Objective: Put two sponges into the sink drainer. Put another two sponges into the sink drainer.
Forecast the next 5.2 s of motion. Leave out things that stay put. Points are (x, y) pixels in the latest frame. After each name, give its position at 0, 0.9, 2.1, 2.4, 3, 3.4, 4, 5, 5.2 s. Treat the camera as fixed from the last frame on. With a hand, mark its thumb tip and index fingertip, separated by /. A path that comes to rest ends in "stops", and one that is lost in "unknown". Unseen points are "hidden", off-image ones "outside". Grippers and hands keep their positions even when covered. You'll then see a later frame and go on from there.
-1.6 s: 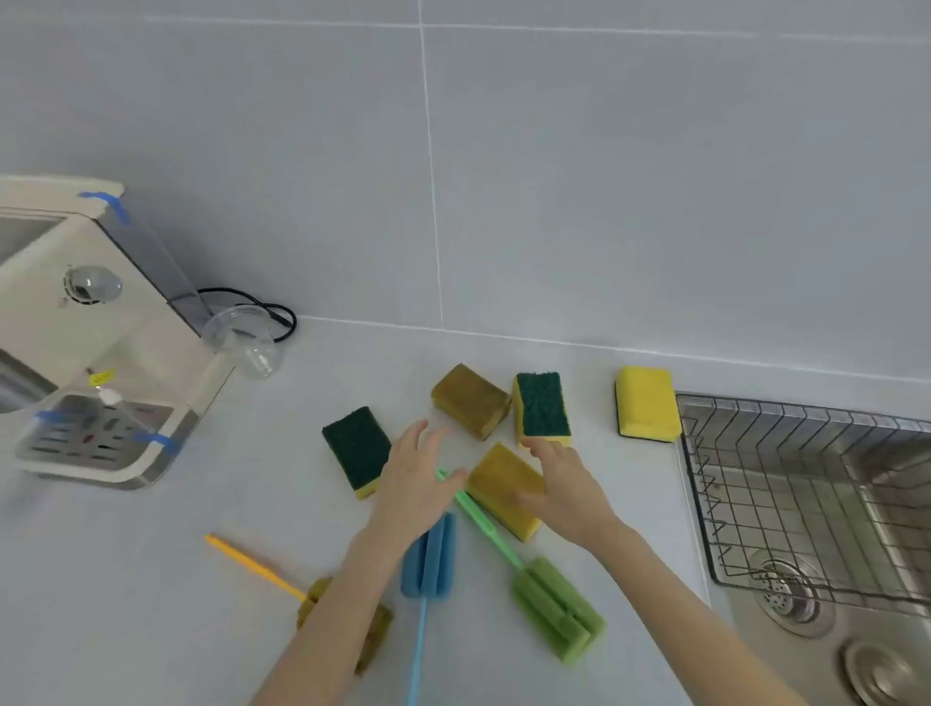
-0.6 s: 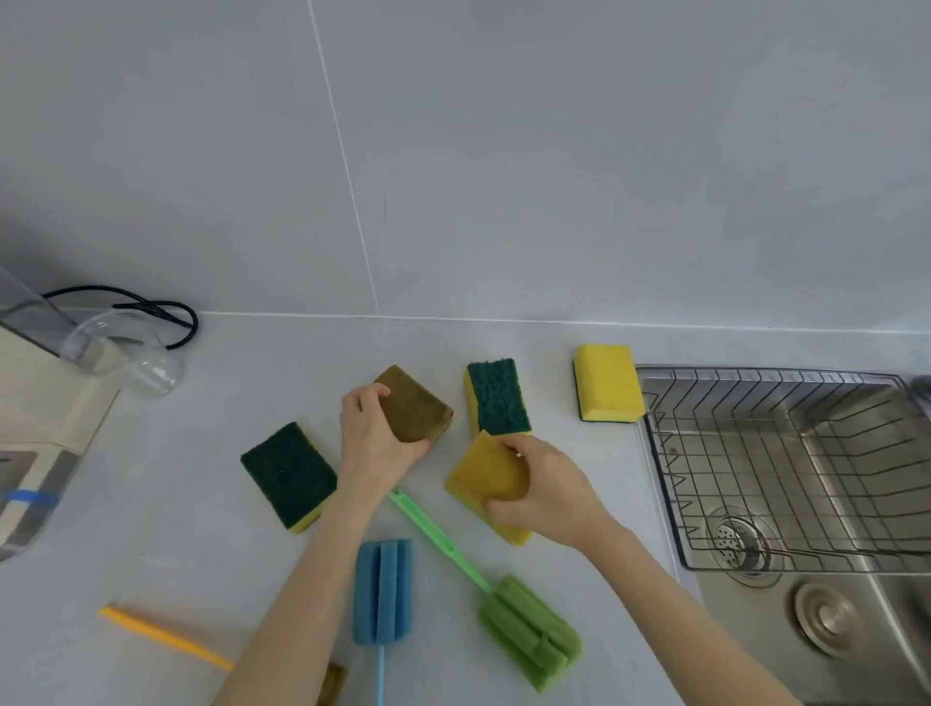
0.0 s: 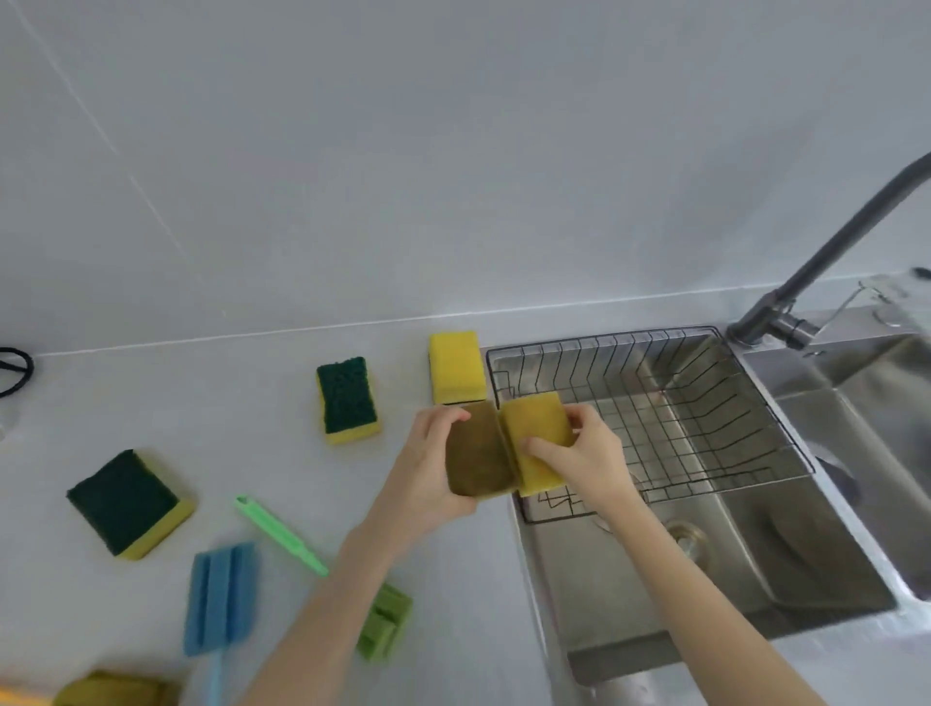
brownish-yellow sponge: (477, 450) (546, 410) stops
plain yellow sponge: (537, 441) (592, 404) (586, 389) (590, 404) stops
stained yellow sponge with green pad: (130, 504) (130, 504) (130, 504) (130, 504) (134, 488) (153, 491) (152, 489) (160, 458) (188, 479)
yellow sponge with green pad: (348, 399) (348, 399) (348, 399) (348, 399) (348, 392) (355, 392) (333, 422) stops
left hand: (479, 498)/(470, 415) (557, 428)/(549, 371) (561, 419)/(546, 370) (465, 440)/(448, 399) (177, 498)/(145, 466) (185, 524)/(153, 499) (182, 498)/(148, 476) (121, 478)/(97, 459) (152, 511)/(133, 507)
right hand: (521, 441)/(556, 404) (584, 395)/(611, 376) (573, 389)/(581, 357) (488, 403)/(485, 365) (328, 425)/(343, 394) (342, 446)/(348, 423) (354, 433)/(354, 429) (321, 456)/(316, 444) (324, 457)/(316, 443)

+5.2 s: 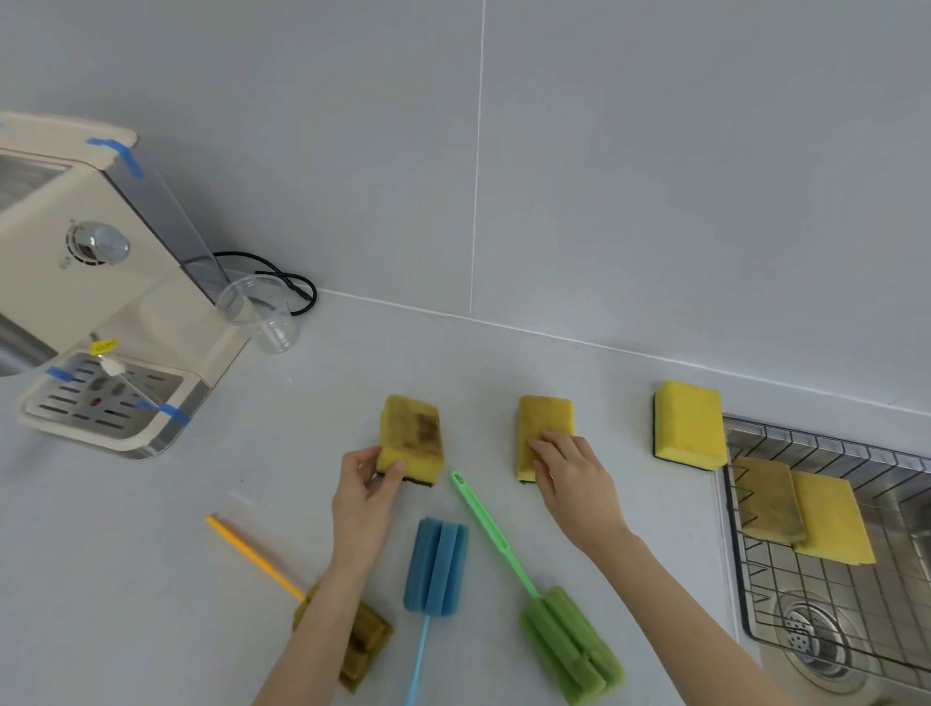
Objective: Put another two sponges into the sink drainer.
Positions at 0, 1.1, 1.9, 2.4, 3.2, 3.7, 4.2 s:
stained yellow sponge with green pad: (412, 438) (405, 435) (746, 446) (836, 480) (781, 481) (805, 489) (803, 485)
yellow sponge with green pad: (544, 434) (544, 433) (809, 453) (886, 492) (837, 498) (855, 500) (860, 503)
left hand: (401, 463)/(388, 454) (443, 464)/(404, 437) (800, 493)/(754, 436) (894, 523)/(845, 471) (825, 522)/(788, 484) (833, 536)/(807, 465) (726, 474)/(698, 426)
right hand: (539, 469)/(535, 452) (522, 466)/(550, 428) (793, 502)/(836, 455) (887, 533)/(915, 488) (831, 534)/(857, 501) (866, 532)/(879, 494) (730, 576)/(709, 541)

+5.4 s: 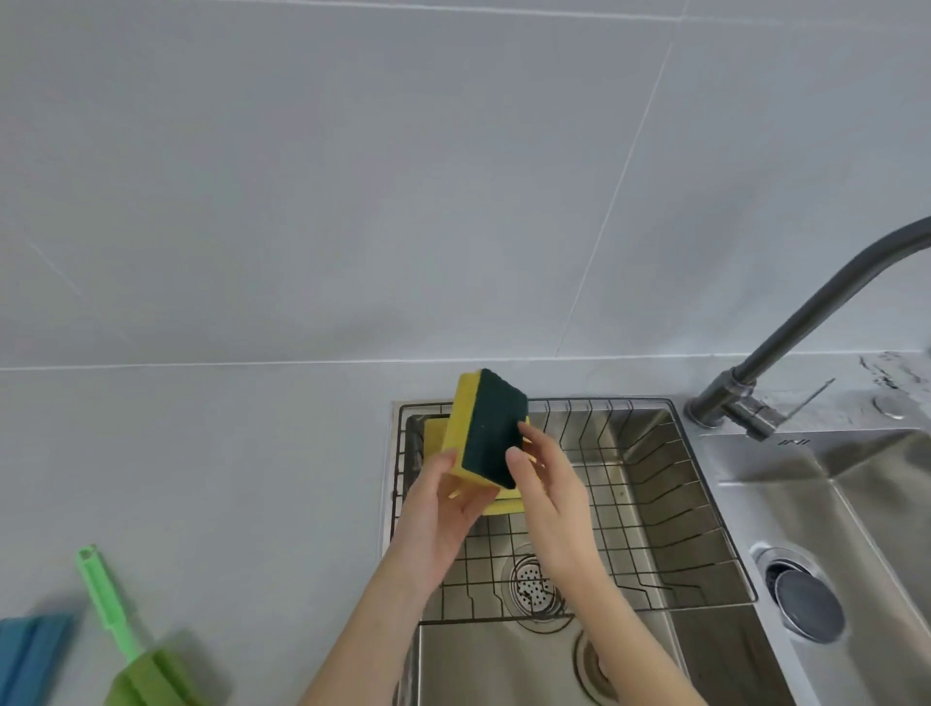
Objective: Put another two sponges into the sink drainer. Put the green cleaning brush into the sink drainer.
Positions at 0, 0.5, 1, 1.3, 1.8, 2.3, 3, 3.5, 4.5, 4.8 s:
bright yellow sponge with green pad: (486, 428) (577, 446) (584, 439) (561, 467) stops
green sponge-head cleaning brush: (143, 667) (143, 667) (143, 667) (143, 667) (143, 667) (143, 667) (153, 689) (299, 529) (498, 527) (491, 533)
left hand: (467, 448)/(485, 440) (599, 505)/(589, 455) (525, 510)/(505, 454) (439, 510)/(406, 478) (434, 536)/(407, 510) (319, 599)/(329, 551) outside/(182, 702) (192, 670)/(203, 545) (484, 544)/(474, 504) (461, 565)/(459, 544)
right hand: (511, 452)/(511, 421) (591, 440)/(603, 435) (574, 434)/(614, 415) (544, 469)/(578, 439) (556, 456)/(574, 439) (382, 608)/(383, 566) (375, 622)/(377, 575) (403, 579)/(406, 529) (619, 528)/(621, 520) (609, 530)/(608, 530)

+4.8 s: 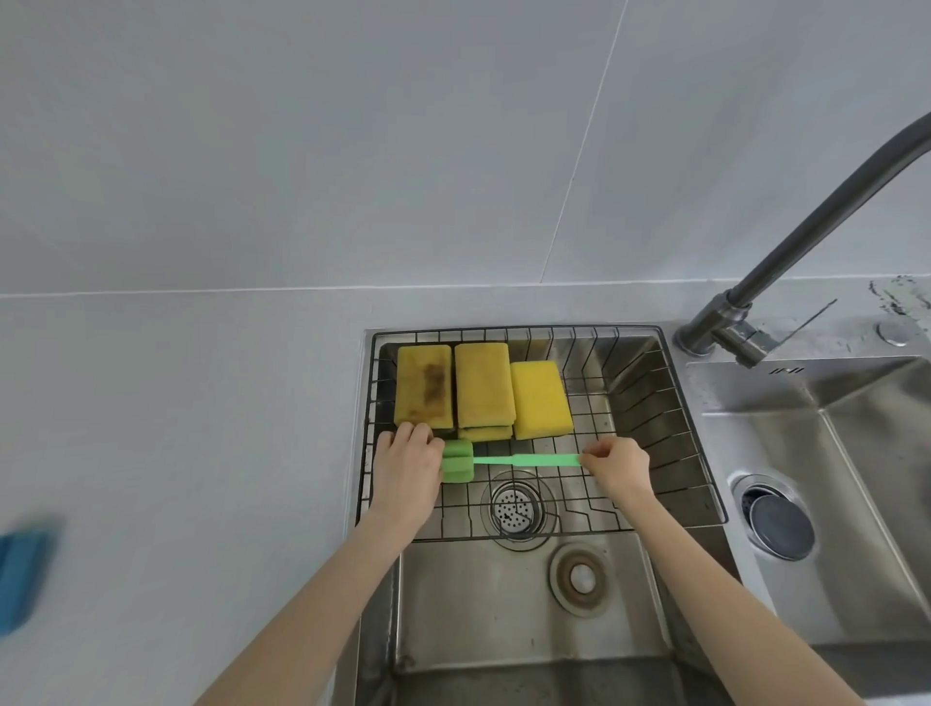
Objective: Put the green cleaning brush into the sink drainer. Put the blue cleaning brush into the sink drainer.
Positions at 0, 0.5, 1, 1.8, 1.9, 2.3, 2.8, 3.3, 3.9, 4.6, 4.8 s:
blue sponge-head cleaning brush: (15, 597) (15, 597) (15, 597) (33, 560) (40, 556) (230, 498) (449, 473) (554, 466) (538, 489) stops
left hand: (433, 489)/(431, 470) (444, 471)/(440, 443) (331, 488)/(338, 419) (11, 617)/outside (6, 610)/outside (199, 531)/(201, 464) (455, 504)/(461, 426) (456, 474)/(462, 461) (447, 486)/(451, 492) (386, 489)/(397, 457) (259, 513)/(259, 468)
right hand: (584, 457)/(584, 457) (573, 452)/(598, 436) (359, 514)/(361, 465) (332, 536)/(346, 487) (332, 539)/(344, 489) (326, 510)/(348, 451) (483, 461)/(487, 434) (603, 454)/(600, 436) (578, 482)/(580, 461) (535, 462)/(548, 420) (409, 474)/(407, 432)

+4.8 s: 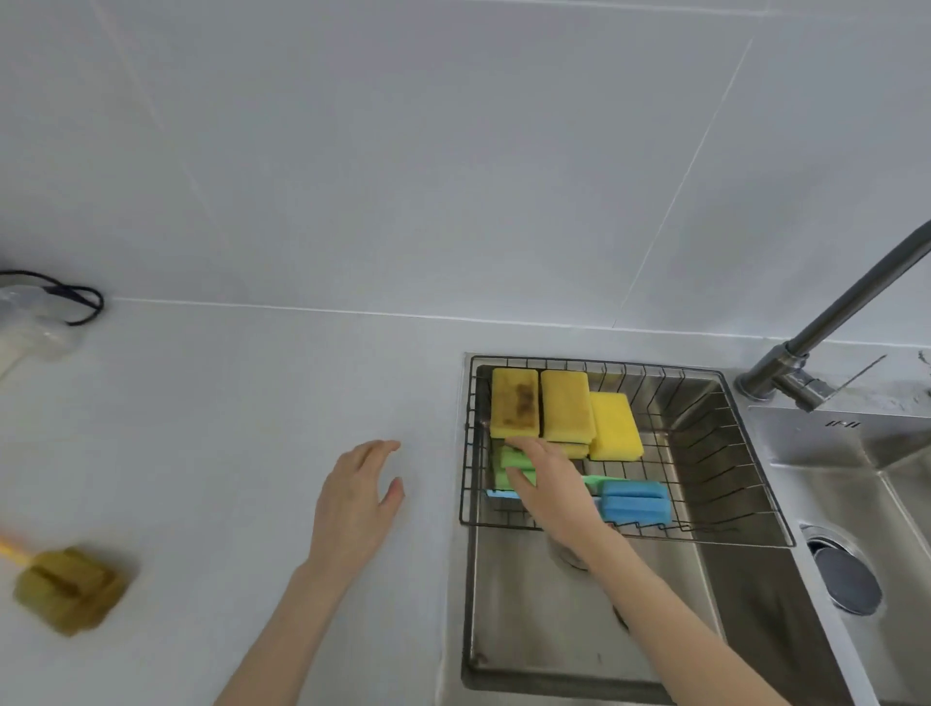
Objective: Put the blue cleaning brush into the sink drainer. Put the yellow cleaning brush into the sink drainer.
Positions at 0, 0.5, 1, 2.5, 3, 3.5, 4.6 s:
yellow sponge-head cleaning brush: (42, 571) (42, 571) (40, 582) (543, 452) (696, 389) (641, 438) (604, 470)
left hand: (394, 479)/(395, 443) (263, 502)/(248, 454) (134, 586)/(125, 538) (484, 425)/(498, 414) (607, 444)/(614, 430) (543, 449)/(548, 434) (520, 481)/(515, 478)
right hand: (512, 464)/(508, 431) (413, 496)/(428, 458) (417, 496)/(425, 477) (621, 466)/(617, 458) (618, 432)/(621, 432) (686, 421)/(677, 416) (647, 466)/(646, 445)

